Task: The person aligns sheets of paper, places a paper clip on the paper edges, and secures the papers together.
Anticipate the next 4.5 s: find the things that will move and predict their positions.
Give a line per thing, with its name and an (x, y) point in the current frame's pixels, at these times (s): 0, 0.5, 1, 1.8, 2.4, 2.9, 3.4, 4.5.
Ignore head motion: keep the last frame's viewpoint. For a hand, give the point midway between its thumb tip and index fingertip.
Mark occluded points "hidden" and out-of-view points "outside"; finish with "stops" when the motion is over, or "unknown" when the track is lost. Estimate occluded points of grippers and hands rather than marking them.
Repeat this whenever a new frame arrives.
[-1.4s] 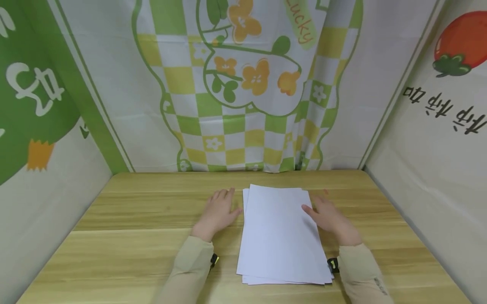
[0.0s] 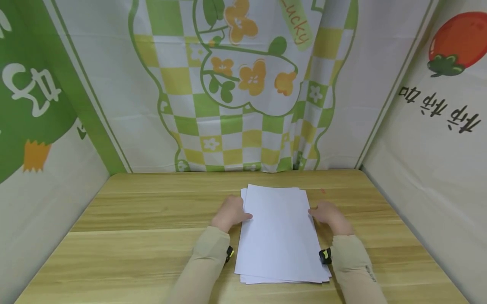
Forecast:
left hand: (239, 214) (243, 211) (241, 209) (241, 206) stops

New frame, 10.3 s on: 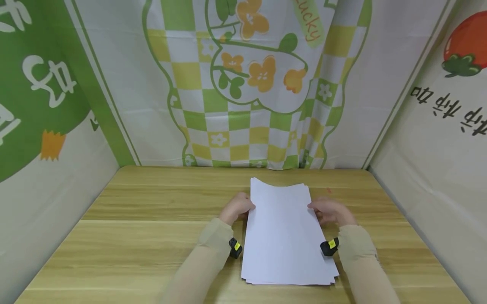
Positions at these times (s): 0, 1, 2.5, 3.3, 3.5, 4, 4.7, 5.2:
stack of white paper sheets: (285, 232) (279, 229) (277, 217) (278, 209) (277, 208) (276, 204) (276, 198) (276, 193)
left hand: (244, 206) (241, 202) (240, 191) (243, 191) (244, 190) (243, 188) (242, 182) (242, 179)
right hand: (300, 206) (298, 209) (300, 195) (301, 189) (301, 188) (300, 186) (298, 183) (298, 179)

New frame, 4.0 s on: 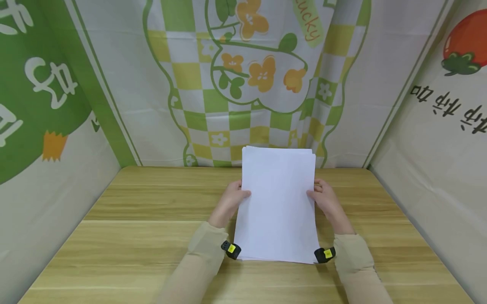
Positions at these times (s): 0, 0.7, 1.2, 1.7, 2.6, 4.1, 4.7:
stack of white paper sheets: (277, 203) (276, 197) (277, 193) (275, 190) (276, 183) stops
left hand: (243, 188) (243, 182) (242, 179) (241, 175) (240, 171) (241, 169) (241, 174)
right hand: (301, 185) (299, 182) (299, 178) (298, 176) (299, 170) (300, 168) (298, 173)

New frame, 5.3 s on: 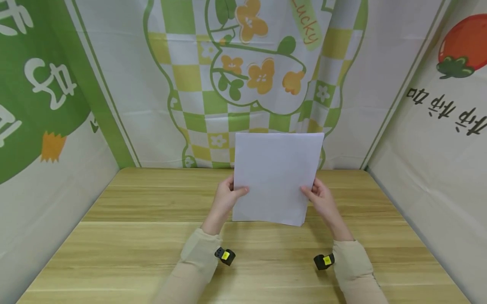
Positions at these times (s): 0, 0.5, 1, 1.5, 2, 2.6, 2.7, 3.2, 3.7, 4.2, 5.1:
left hand: (240, 180) (240, 190) (238, 192) (238, 190) stops

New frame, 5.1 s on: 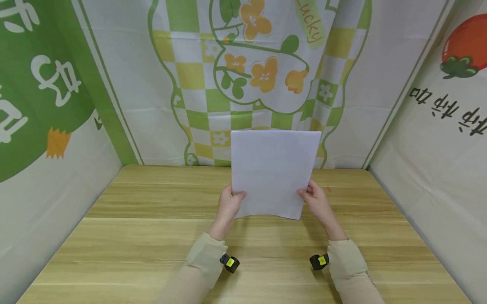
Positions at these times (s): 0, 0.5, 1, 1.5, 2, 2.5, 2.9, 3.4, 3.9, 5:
left hand: (238, 187) (237, 185) (237, 185) (235, 184) (236, 183) (235, 183) (235, 182) (233, 177) (233, 174) (233, 173)
right hand: (291, 184) (290, 182) (290, 181) (290, 181) (290, 179) (290, 178) (289, 176) (290, 173) (291, 170) (292, 166)

